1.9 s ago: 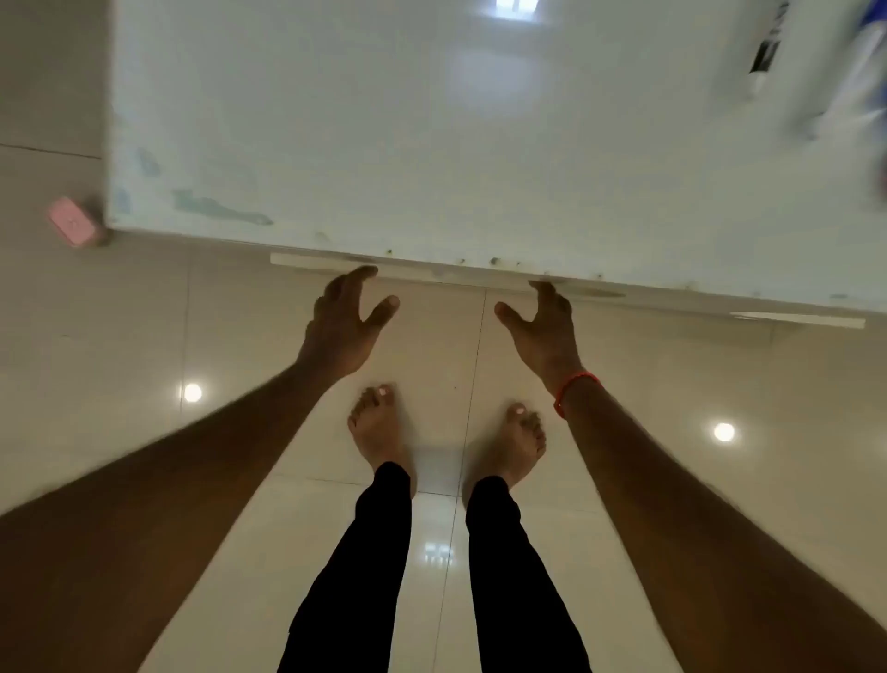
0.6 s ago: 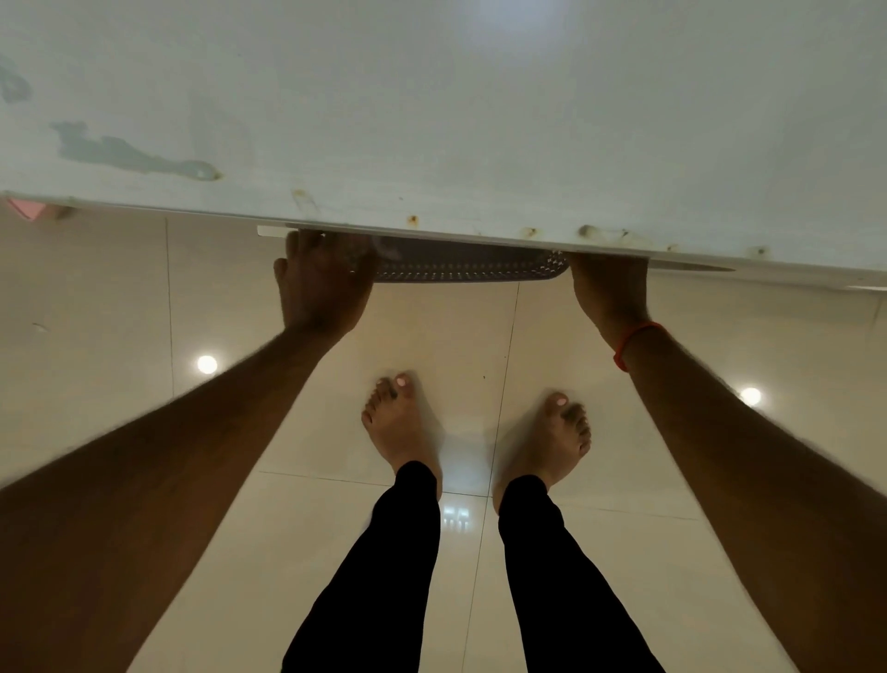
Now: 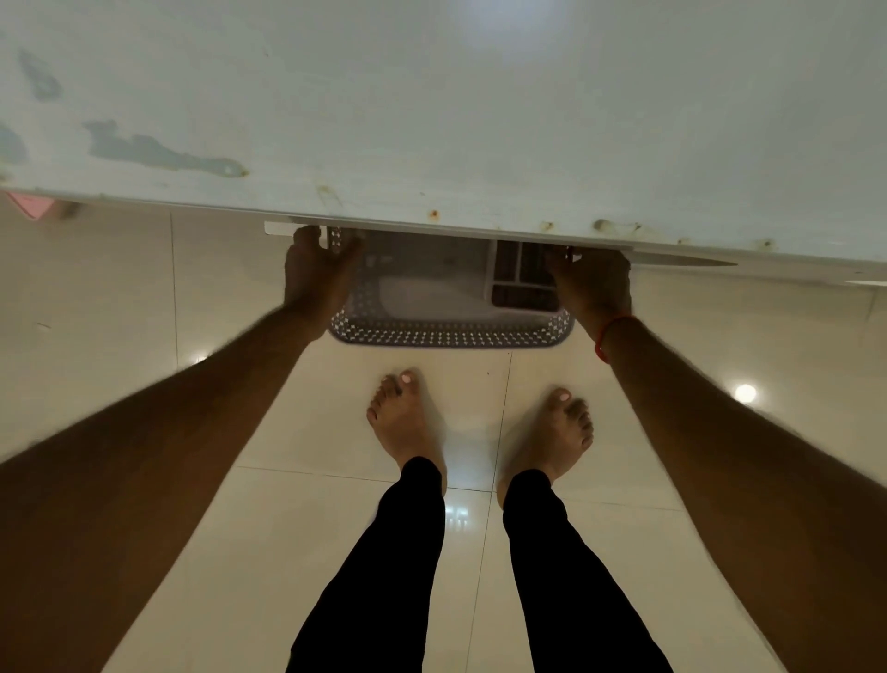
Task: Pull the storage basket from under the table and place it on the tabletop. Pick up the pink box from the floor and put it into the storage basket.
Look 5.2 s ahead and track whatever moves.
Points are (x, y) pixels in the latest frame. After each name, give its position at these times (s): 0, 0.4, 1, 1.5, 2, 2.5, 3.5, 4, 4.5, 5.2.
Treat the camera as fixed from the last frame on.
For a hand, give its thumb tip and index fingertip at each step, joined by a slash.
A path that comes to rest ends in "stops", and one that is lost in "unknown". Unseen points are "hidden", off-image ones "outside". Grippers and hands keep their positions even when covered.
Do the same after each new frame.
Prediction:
gray perforated storage basket: (452, 284) (468, 323) (477, 390) (529, 474) (551, 200) outside outside stops
left hand: (409, 375)/(413, 357) (357, 305)/(337, 314) (317, 363)/(294, 370) (242, 421)/(223, 447) (85, 83)/(85, 131) outside unknown
right hand: (556, 411)/(571, 392) (580, 354)/(595, 350) (635, 461)/(667, 444) (816, 609)/outside outside outside unknown

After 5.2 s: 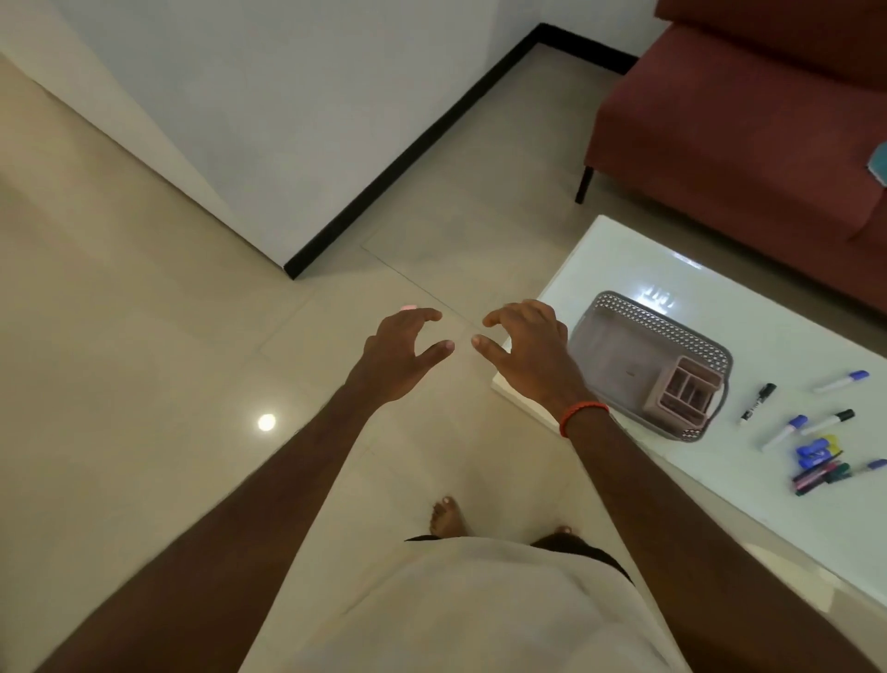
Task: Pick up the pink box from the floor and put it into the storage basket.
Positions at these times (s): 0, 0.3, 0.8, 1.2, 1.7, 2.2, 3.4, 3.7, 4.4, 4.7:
small pink box: (409, 308) (409, 308) (409, 308) (409, 308) (409, 308) (409, 308) (417, 307) (429, 294) (500, 263) (566, 294)
left hand: (449, 341)/(433, 316) (416, 314)/(403, 297) (398, 259)/(389, 251) (393, 245)/(386, 243) (393, 257)/(391, 258) (398, 290)/(395, 294) (413, 299)/(412, 302) (416, 284)/(418, 286) (482, 251)/(489, 252) (545, 270)/(555, 272)
right hand: (476, 336)/(485, 324) (430, 310)/(441, 298) (404, 257)/(414, 253) (400, 238)/(409, 238) (393, 247)/(401, 249) (402, 288)/(410, 286) (413, 311)/(429, 303) (423, 296)/(442, 286) (483, 264)/(521, 250) (544, 290)/(586, 281)

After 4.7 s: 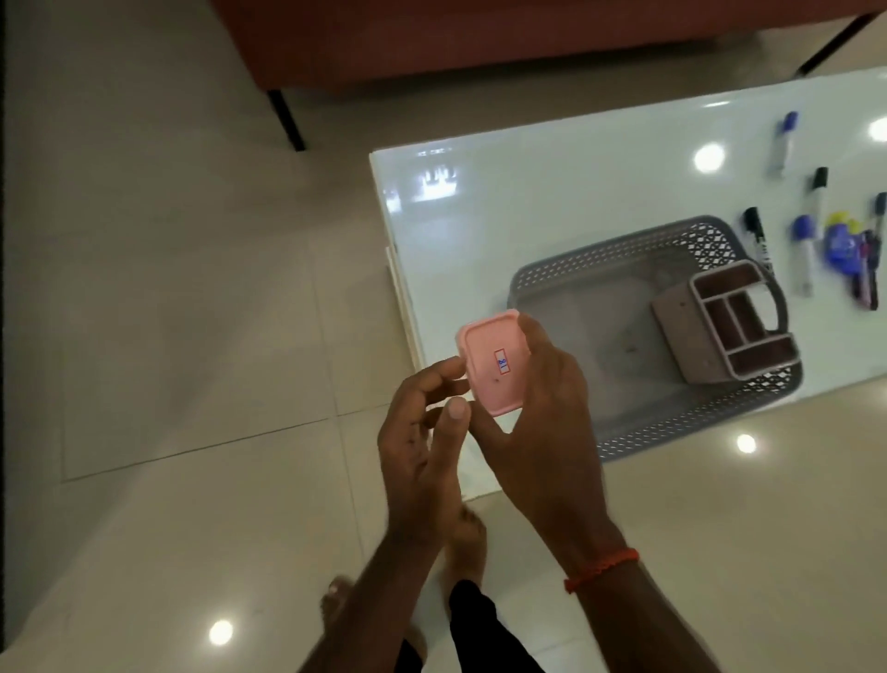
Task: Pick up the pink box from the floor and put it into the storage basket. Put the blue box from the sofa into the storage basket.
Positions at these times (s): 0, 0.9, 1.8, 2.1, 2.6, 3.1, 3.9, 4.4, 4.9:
small pink box: (496, 362) (566, 384) (573, 382) stops
left hand: (453, 395)/(458, 363) (560, 389)/(550, 365) outside unknown
right hand: (465, 403)/(522, 320) (554, 401)/(572, 372) outside/(96, 461) unknown

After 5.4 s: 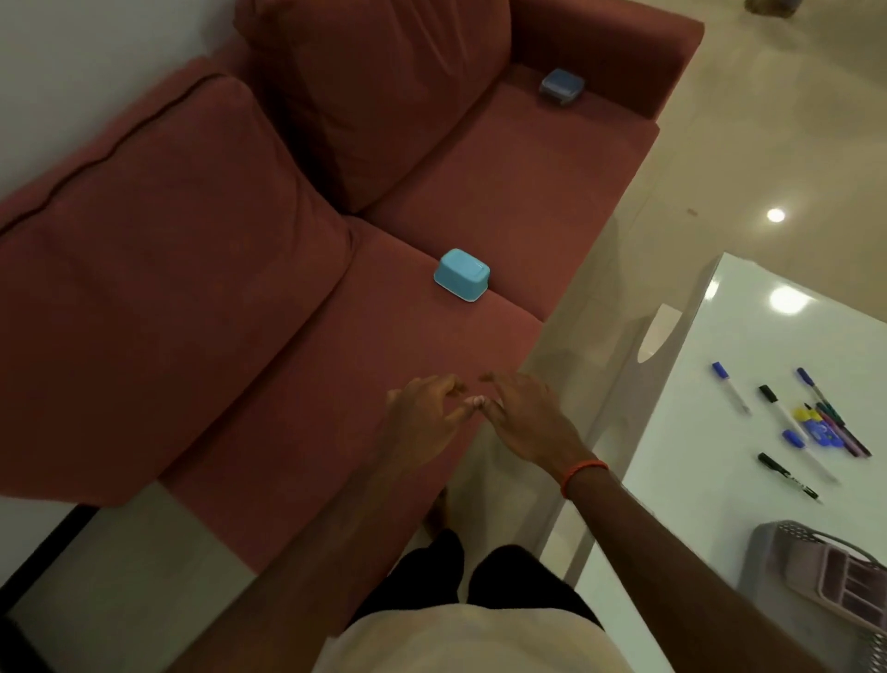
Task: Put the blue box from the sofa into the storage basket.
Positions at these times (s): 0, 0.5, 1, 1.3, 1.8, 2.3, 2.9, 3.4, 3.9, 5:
blue box with pale lid: (462, 275) (462, 275) (462, 272) (465, 277) (484, 279) (521, 311) (649, 430) (784, 599) (813, 663) outside
left hand: (479, 395)/(464, 390) (469, 315)/(460, 313) (466, 261)/(454, 253) (467, 259)/(453, 255) (485, 264)/(470, 241) (521, 297)/(514, 277) (655, 406)/(659, 382) (782, 555)/(802, 543) (844, 652)/(846, 631) outside
right hand: (476, 395)/(480, 377) (476, 316)/(481, 310) (467, 285)/(483, 262) (461, 289)/(484, 265) (486, 309)/(506, 266) (512, 341)/(555, 311) (705, 451)/(721, 443) (845, 652)/(880, 652) outside outside

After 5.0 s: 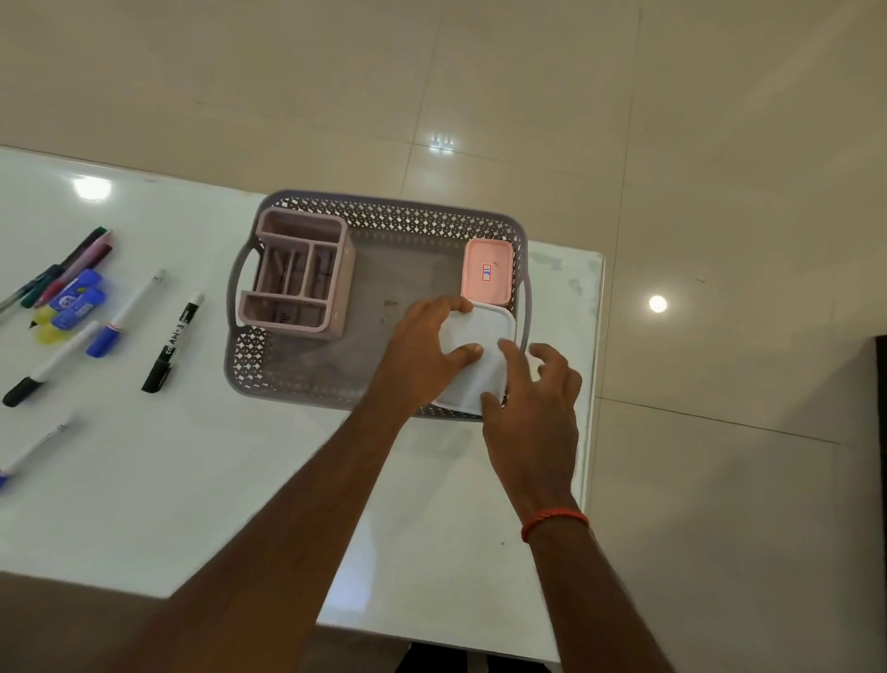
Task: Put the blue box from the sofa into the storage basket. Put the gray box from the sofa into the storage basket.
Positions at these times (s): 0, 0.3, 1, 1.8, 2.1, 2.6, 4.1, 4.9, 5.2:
blue box with pale lid: (474, 358) (475, 356) (455, 356) stops
left hand: (479, 343)/(464, 303) (478, 354)/(456, 305) (299, 571)/(291, 505) unknown
right hand: (486, 386)/(511, 346) (488, 393)/(504, 350) (295, 622)/(292, 527) unknown

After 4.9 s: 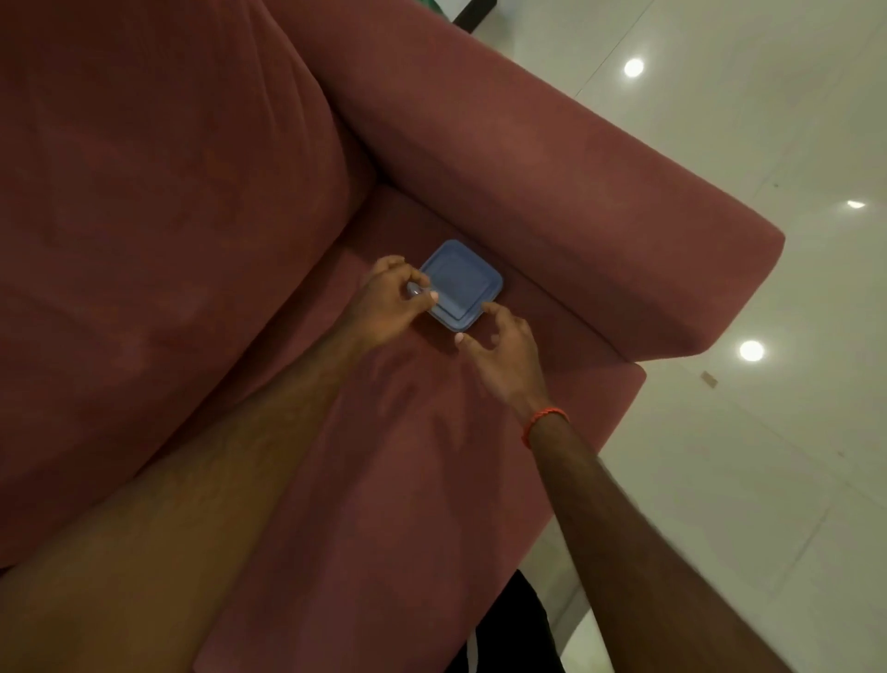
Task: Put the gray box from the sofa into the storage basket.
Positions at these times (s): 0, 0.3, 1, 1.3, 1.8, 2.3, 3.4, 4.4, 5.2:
square gray box: (457, 284) (456, 286) (438, 417) (460, 569) outside outside outside outside outside
left hand: (431, 295)/(425, 285) (429, 291)/(422, 270) (383, 423)/(387, 408) (392, 559)/(373, 567) outside outside outside outside outside
right hand: (457, 336)/(479, 306) (455, 311)/(470, 302) (492, 464)/(484, 440) (532, 641)/(522, 617) outside outside outside outside outside

